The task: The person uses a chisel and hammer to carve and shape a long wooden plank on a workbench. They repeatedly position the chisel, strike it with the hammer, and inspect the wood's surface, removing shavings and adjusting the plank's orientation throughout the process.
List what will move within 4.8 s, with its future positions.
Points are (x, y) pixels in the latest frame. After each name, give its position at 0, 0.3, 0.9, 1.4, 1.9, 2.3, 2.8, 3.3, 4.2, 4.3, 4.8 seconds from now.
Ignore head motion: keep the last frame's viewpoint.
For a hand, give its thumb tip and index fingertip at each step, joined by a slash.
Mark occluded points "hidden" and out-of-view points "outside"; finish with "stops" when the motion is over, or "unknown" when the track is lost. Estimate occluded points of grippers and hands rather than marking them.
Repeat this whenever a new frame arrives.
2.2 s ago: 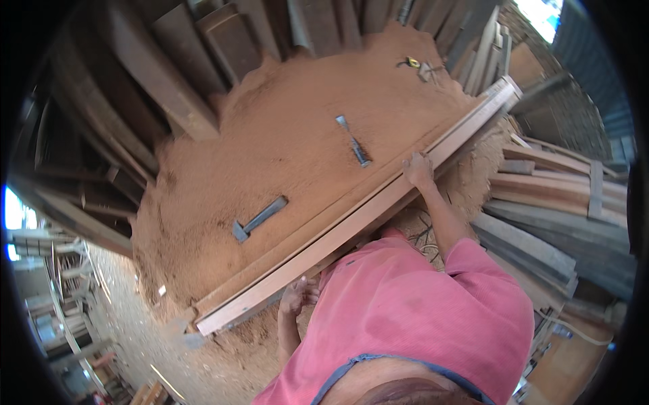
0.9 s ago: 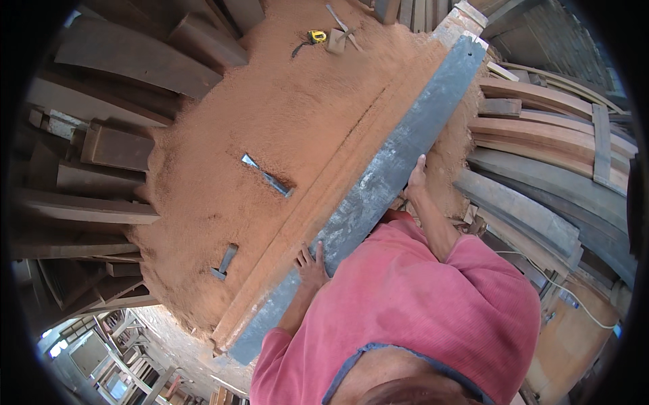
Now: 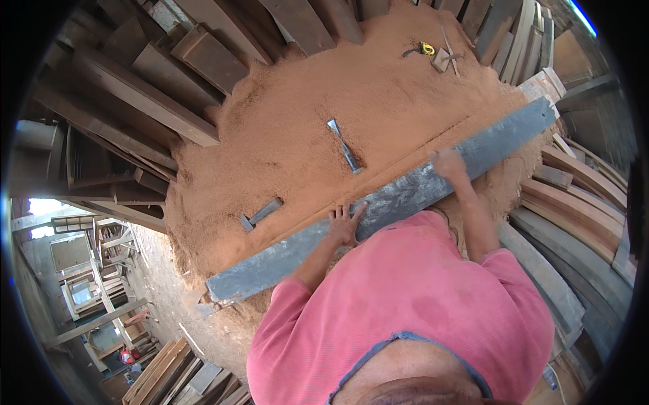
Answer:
long grey-faced wooden plank: (400, 194) (462, 162) stops
dark-handled chisel: (345, 147) (345, 147) (371, 146) (478, 170) (490, 183) (484, 184) (482, 183) (491, 184) (495, 186) (492, 184) (512, 177)
left hand: (362, 246)/(365, 202) (360, 249)/(367, 204) (364, 245)/(373, 199) (359, 246)/(366, 202) (406, 216)/(409, 176) (414, 208)/(413, 167) (429, 193)/(425, 158) (446, 191)/(444, 163) (454, 198)/(448, 164) (453, 196)/(448, 161) (456, 189)/(457, 152)
right hand: (429, 155)/(437, 156) (353, 176)/(351, 163) (369, 156)/(373, 150) (465, 186)/(467, 181) (485, 193)/(484, 190) (482, 190)/(476, 186) (478, 185)/(473, 189) (485, 186)/(480, 196) (489, 189)/(484, 200) (490, 186)/(484, 196) (506, 178)/(503, 189)

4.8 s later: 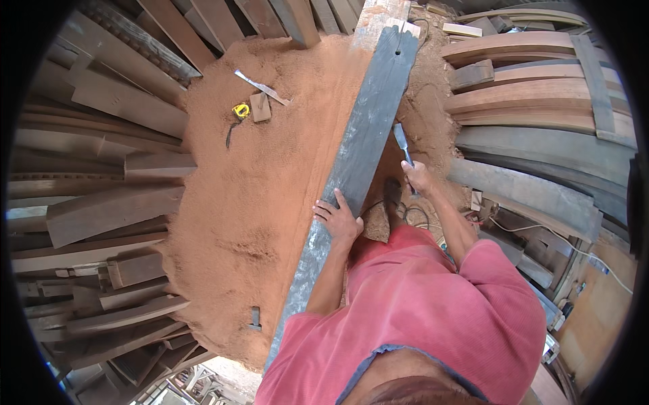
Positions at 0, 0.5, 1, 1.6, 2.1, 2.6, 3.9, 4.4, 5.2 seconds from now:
long grey-faced wooden plank: (347, 182) (347, 182) (347, 182) (347, 182) (347, 182) (347, 182) (347, 182) (347, 182) (300, 285)
thin grey-faced wood strip: (364, 186) (364, 186) (364, 186) (364, 186) (364, 186) (364, 186) (364, 186) (341, 228) (314, 284)
dark-handled chisel: (408, 157) (401, 160) (402, 157) (417, 146) (405, 167) (409, 164) (371, 98) (286, 146) (286, 146)
left hand: (359, 219)/(333, 190) (357, 224)/(334, 193) (365, 207)/(342, 180) (372, 211)/(353, 179) (370, 207)/(342, 174) (376, 187)/(347, 150) (384, 177)/(355, 145) (343, 241)/(348, 259) (312, 295)/(321, 294)
right hand: (403, 162)/(408, 174) (398, 167)/(405, 175) (395, 152)/(399, 165) (409, 150)/(418, 164) (397, 153)/(399, 168) (397, 146)/(402, 164) (379, 105)/(386, 97) (347, 162)/(324, 154) (318, 274)/(295, 268)

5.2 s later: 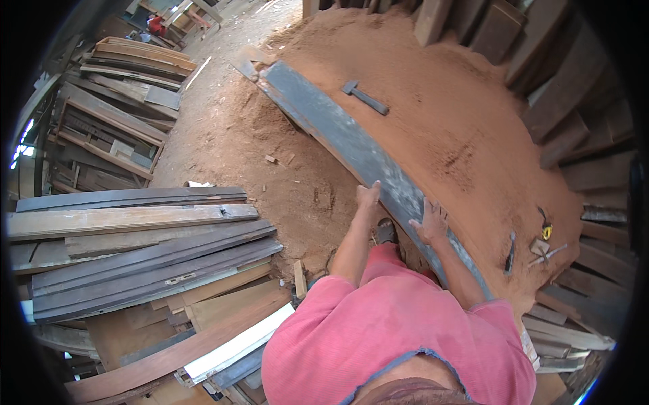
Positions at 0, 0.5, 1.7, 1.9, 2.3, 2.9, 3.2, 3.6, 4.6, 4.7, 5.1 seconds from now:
long grey-faced wooden plank: (396, 182) (375, 168) (404, 186) (405, 185) (397, 160) (332, 97) (322, 90) (334, 82) (352, 97) stops
thin grey-faced wood strip: (384, 192) (364, 181) (373, 207) (375, 207) (373, 189) (342, 153) (333, 146) (342, 153) (358, 176) (358, 174) (357, 185)
left hand: (375, 184)/(366, 189) (374, 182)/(370, 186) (362, 184)/(348, 187) (363, 184)/(353, 190) (327, 148)/(322, 161) (279, 80)/(278, 90) (273, 85)/(277, 87) (269, 83)/(272, 84) (267, 79)/(273, 83) (265, 74)/(271, 78) (262, 83)/(271, 87)
right hand: (413, 222)/(428, 200) (414, 191)/(425, 196) (403, 194)/(407, 200) (404, 194)/(409, 200) (410, 192)/(417, 196) (357, 123)/(366, 128) (350, 120)/(357, 128) (364, 123)/(369, 129) (381, 204)/(378, 206) stops

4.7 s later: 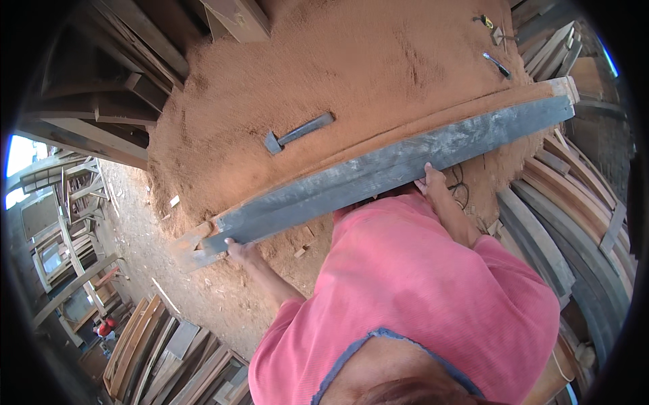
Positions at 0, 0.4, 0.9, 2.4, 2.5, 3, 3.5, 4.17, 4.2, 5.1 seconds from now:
long grey-faced wooden plank: (392, 161) (392, 161) (392, 161) (467, 138) (465, 138) (463, 136) (451, 136) (451, 138) (450, 139) (401, 161)
thin grey-faced wood strip: (396, 175) (405, 180) (407, 170) (445, 153) (443, 154) (444, 151) (442, 151) (448, 152) (448, 153) (452, 131)
left hand: (224, 239)/(229, 231) (232, 244)/(238, 233) (239, 234)/(245, 225) (381, 183)/(382, 155) (380, 183)/(382, 156) (385, 180)/(384, 168) (381, 187)/(380, 169) (382, 189)/(378, 168) (383, 189)/(378, 168) (377, 166)/(379, 161)
right hand: (426, 163)/(423, 165) (428, 167)/(424, 170) (425, 161)/(423, 162) (448, 149)/(444, 159) (448, 149)/(443, 158) (445, 149)/(441, 156) (444, 150)/(442, 158) (445, 151)/(442, 157) (445, 152)/(442, 158) (483, 135)/(465, 136)

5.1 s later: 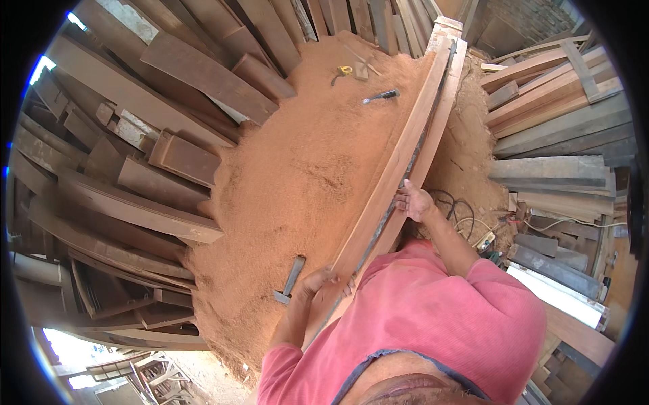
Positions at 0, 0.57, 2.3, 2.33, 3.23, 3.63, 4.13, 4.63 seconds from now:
thin grey-faced wood strip: (379, 202) (377, 209) (248, 237) (238, 240) (64, 259) (58, 260) (203, 118) (247, 164)
left hand: (338, 282)/(342, 274) (343, 298)/(348, 290) (233, 280)/(214, 287) (229, 281)/(210, 290) (287, 303)/(271, 308) (204, 268)/(171, 284) (211, 243)/(205, 222) (210, 278)/(200, 263)
right hand: (403, 180)/(395, 192) (393, 164)/(374, 167) (330, 224)/(249, 221) (311, 224)/(230, 223) (27, 267)/(25, 228) (40, 271)/(57, 238) (159, 105)/(207, 119) (247, 131)/(255, 143)

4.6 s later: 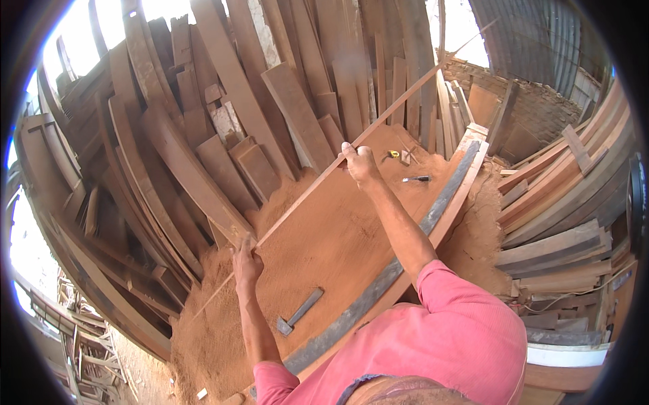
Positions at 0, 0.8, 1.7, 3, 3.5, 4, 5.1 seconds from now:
thin grey-faced wood strip: (333, 167) (288, 231) (264, 195) (178, 183) (235, 146) (287, 119) (315, 84)
left hand: (248, 253)/(246, 236) (224, 301)/(223, 294) (214, 252)/(220, 250) (296, 358)/(291, 362) (289, 352)/(276, 356) (277, 230)/(266, 223) (284, 190)/(280, 187)
right hand: (342, 145)/(341, 157) (331, 185)/(320, 179) (336, 129)/(316, 113) (168, 152)/(169, 121) unknown

